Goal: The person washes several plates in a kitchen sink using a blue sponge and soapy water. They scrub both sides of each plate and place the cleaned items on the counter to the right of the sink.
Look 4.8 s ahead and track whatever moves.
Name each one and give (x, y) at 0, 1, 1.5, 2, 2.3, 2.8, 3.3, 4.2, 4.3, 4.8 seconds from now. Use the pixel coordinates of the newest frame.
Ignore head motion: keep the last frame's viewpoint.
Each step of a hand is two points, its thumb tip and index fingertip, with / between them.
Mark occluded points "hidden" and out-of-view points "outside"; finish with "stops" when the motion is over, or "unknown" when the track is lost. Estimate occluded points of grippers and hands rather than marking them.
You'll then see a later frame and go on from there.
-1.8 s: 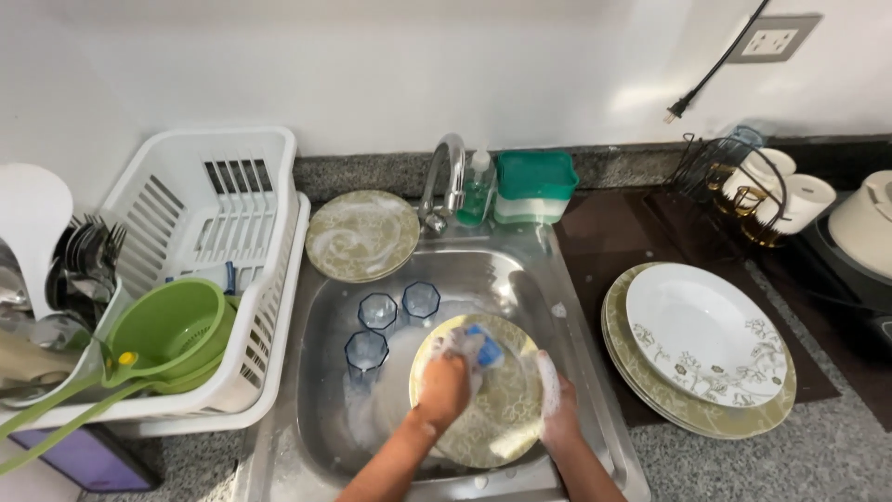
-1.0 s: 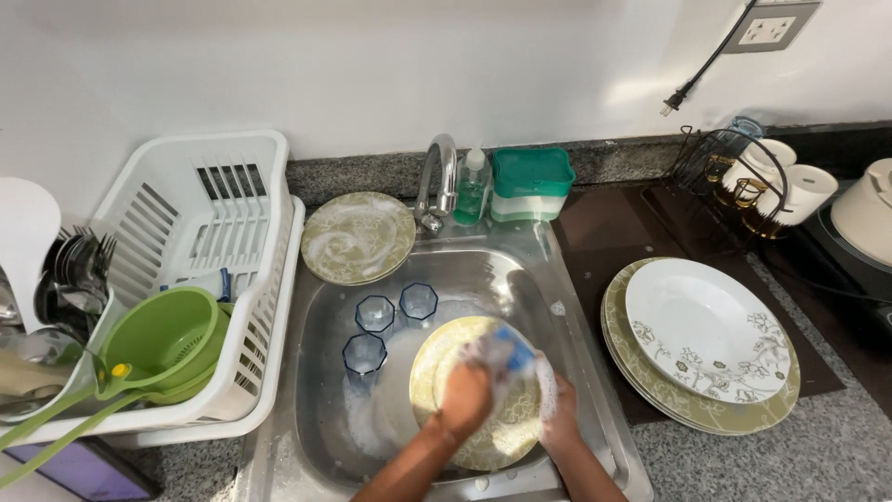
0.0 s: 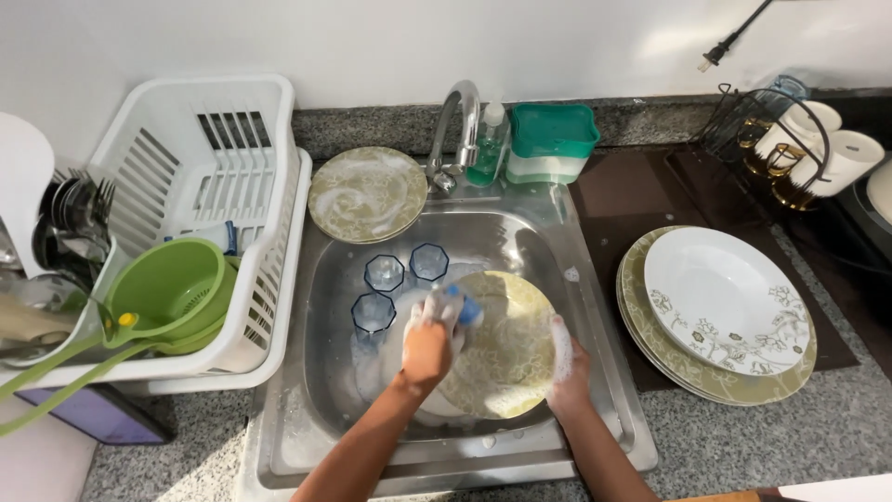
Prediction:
small green patterned plate: (493, 344) (495, 306) (535, 326) (535, 326) (536, 324) (507, 331) (514, 326) (509, 332) stops
blue sponge: (460, 308) hidden hidden hidden (461, 358) (490, 304) (468, 294) (489, 348) (511, 342) (477, 331)
left hand: (463, 333)/(466, 299) (469, 323)/(446, 298) (458, 370)/(449, 338) (455, 377)/(460, 364) (447, 374)/(448, 358) (469, 330)/(469, 333) (458, 313)/(464, 301) (494, 361)/(505, 338) (503, 351)/(513, 326) (479, 340)/(472, 333)
right hand: (552, 321)/(540, 323) (550, 302)/(546, 295) (578, 328)/(571, 338) (582, 326)/(569, 329) (576, 325)/(580, 327) (560, 326)/(552, 325) (567, 306)/(561, 318) (577, 317)/(559, 323) stops

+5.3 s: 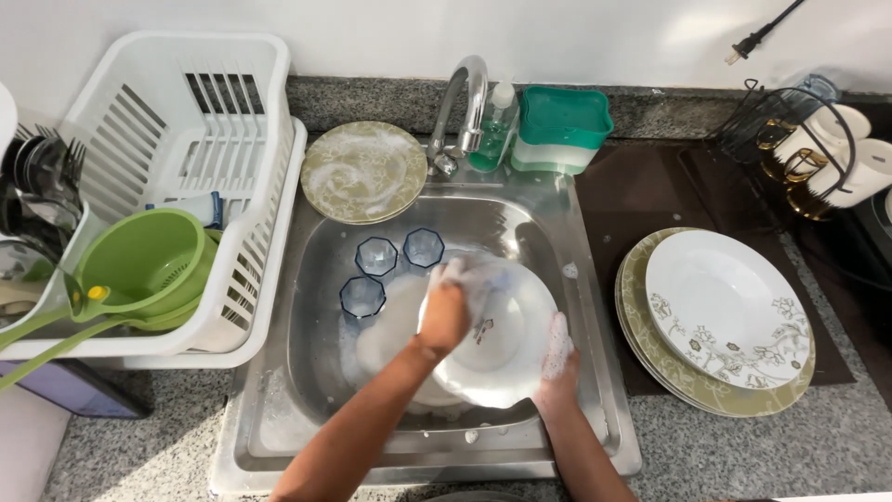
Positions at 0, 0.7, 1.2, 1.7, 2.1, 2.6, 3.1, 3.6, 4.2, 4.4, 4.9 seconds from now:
blue sponge: (478, 282) (506, 302) (488, 367) (454, 269) (517, 347) (497, 374) (529, 348) (482, 349) (459, 318) (529, 330) (442, 304)
left hand: (492, 292)/(481, 286) (492, 322)/(509, 294) (482, 356)/(491, 334) (459, 291)/(454, 259) (506, 346)/(511, 322) (488, 380)/(522, 367) (519, 370)/(520, 355) (497, 366)/(497, 351) (461, 328)/(469, 322) (511, 356)/(524, 353) (424, 306)/(449, 288)
right hand: (548, 309)/(531, 313) (551, 315)/(534, 323) (572, 312)/(543, 312) (554, 320)/(533, 323) (570, 315)/(538, 319) (569, 316)/(547, 325) (567, 332)/(558, 315) (556, 307)/(561, 321) (560, 320)/(549, 328) (546, 316)/(541, 337) (562, 312)/(544, 312)

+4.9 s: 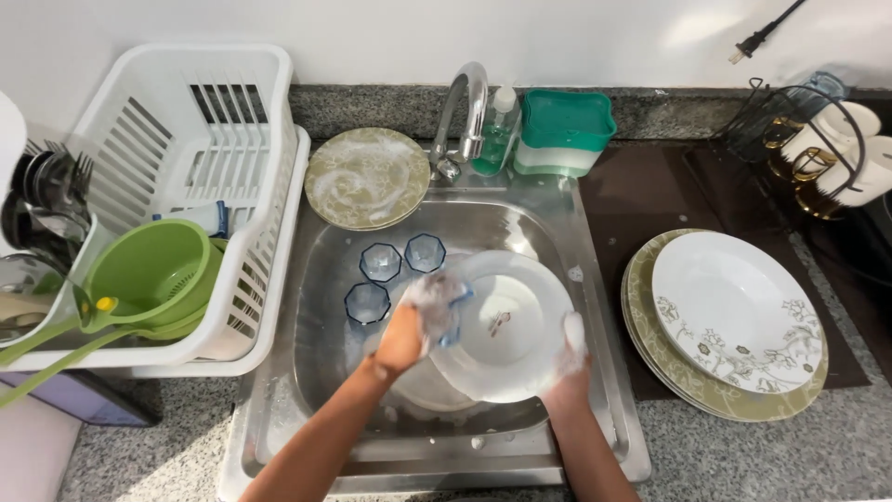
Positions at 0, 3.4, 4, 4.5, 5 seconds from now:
small green patterned plate: (502, 326) (504, 335) (496, 326) (384, 210) (372, 183)
blue sponge: (449, 310) (529, 360) (481, 356) (424, 351) (424, 351)
left hand: (431, 311)/(456, 293) (484, 386)/(488, 390) (444, 351)/(456, 333) (365, 249)/(354, 219) (358, 216)/(345, 207)
right hand: (570, 317)/(552, 317) (576, 328)/(556, 335) (565, 349)/(572, 301) (553, 347)/(529, 330) (542, 349)/(522, 342)

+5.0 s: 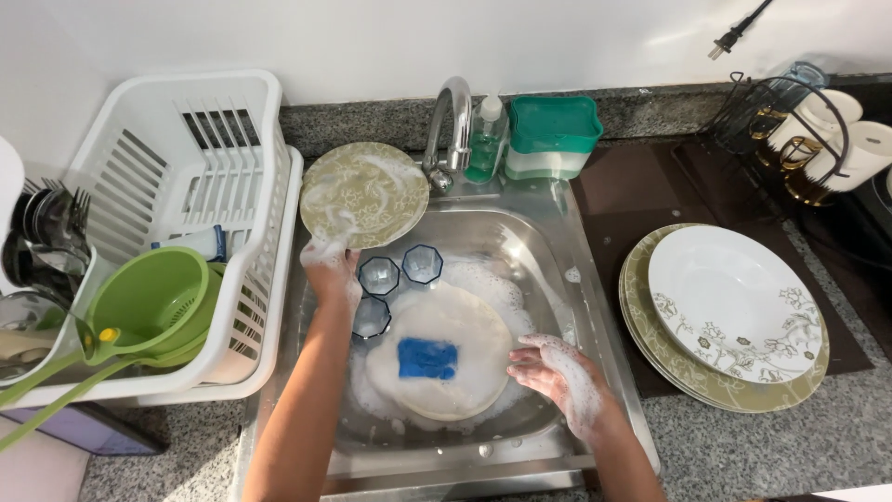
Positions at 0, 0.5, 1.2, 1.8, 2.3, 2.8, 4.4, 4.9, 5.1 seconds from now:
blue sponge: (426, 358) (426, 358) (421, 354) (422, 354) (442, 334) (448, 350) (494, 326) (466, 293) (518, 374)
white floral deep plate: (733, 303) (733, 303) (733, 303) (729, 302) (738, 309) (758, 318) (511, 330) (491, 350) (507, 339)
left hand: (352, 230)/(338, 222) (468, 378)/(462, 339) (458, 374)/(453, 361) (456, 371)/(452, 361) (449, 352)/(447, 331) (447, 368)/(448, 364) (470, 352)/(477, 337) (465, 319)/(460, 301) (488, 370)/(507, 347)
right hand: (541, 349)/(521, 344) (520, 402)/(467, 381) (690, 346)/(690, 331) (736, 343)/(821, 355) (753, 350)/(832, 371) (845, 365)/(873, 361) (565, 337)/(563, 324) (552, 341)/(546, 335) (569, 339)/(560, 337)

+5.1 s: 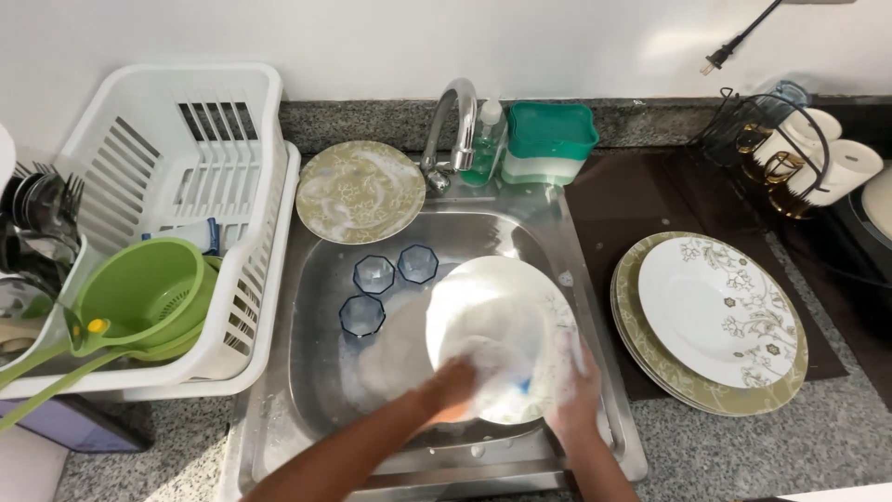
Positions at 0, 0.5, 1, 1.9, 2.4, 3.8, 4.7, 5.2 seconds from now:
blue sponge: (510, 375) (526, 380) (535, 393) (493, 291) (484, 282) (531, 400) (530, 305) (505, 308)
white floral deep plate: (502, 339) (514, 340) (509, 347) (490, 356) (494, 353) (512, 349) (494, 349) (486, 345)
left hand: (479, 371)/(499, 348) (491, 376)/(514, 383) (487, 389)/(507, 389) (483, 321)/(481, 294) (475, 315)/(478, 290) (505, 393)/(526, 383) (495, 340)/(497, 342) (478, 320)/(494, 311)
right hand: (562, 340)/(553, 339) (584, 344)/(573, 333) (578, 357)/(576, 341) (553, 393)/(558, 359) (575, 354)/(556, 366) (592, 338)/(562, 336) (582, 365)/(575, 356) (554, 376)/(573, 355)

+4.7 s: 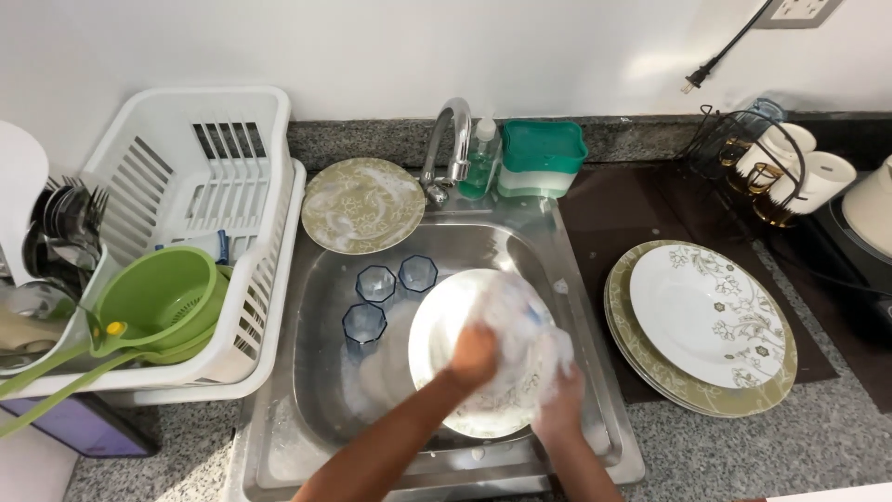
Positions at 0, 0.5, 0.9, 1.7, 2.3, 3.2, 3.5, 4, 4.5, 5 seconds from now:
blue sponge: (519, 311) (493, 313) (442, 311) (542, 339) hidden hidden hidden (443, 354) (500, 349) (475, 317)
white floral deep plate: (484, 353) (477, 351) (491, 355) (488, 344) (466, 293) (554, 332) (560, 337) (551, 335) (529, 329) (486, 343)
left hand: (485, 345)/(487, 347) (468, 325)/(483, 315) (459, 330)/(467, 308) (528, 368)/(534, 349) (469, 361)/(466, 340) (444, 372)/(447, 356) (435, 380)/(440, 379) (453, 379)/(448, 360) (488, 370)/(494, 342) (489, 320)/(493, 306)
right hand: (570, 367)/(563, 359) (544, 380)/(562, 359) (576, 368)/(559, 360) (566, 340)/(548, 336) (511, 320)/(526, 283) (599, 331)/(587, 332) (606, 337)/(602, 338) (596, 330)/(590, 340) (573, 333)/(567, 335) (537, 348)/(530, 355)

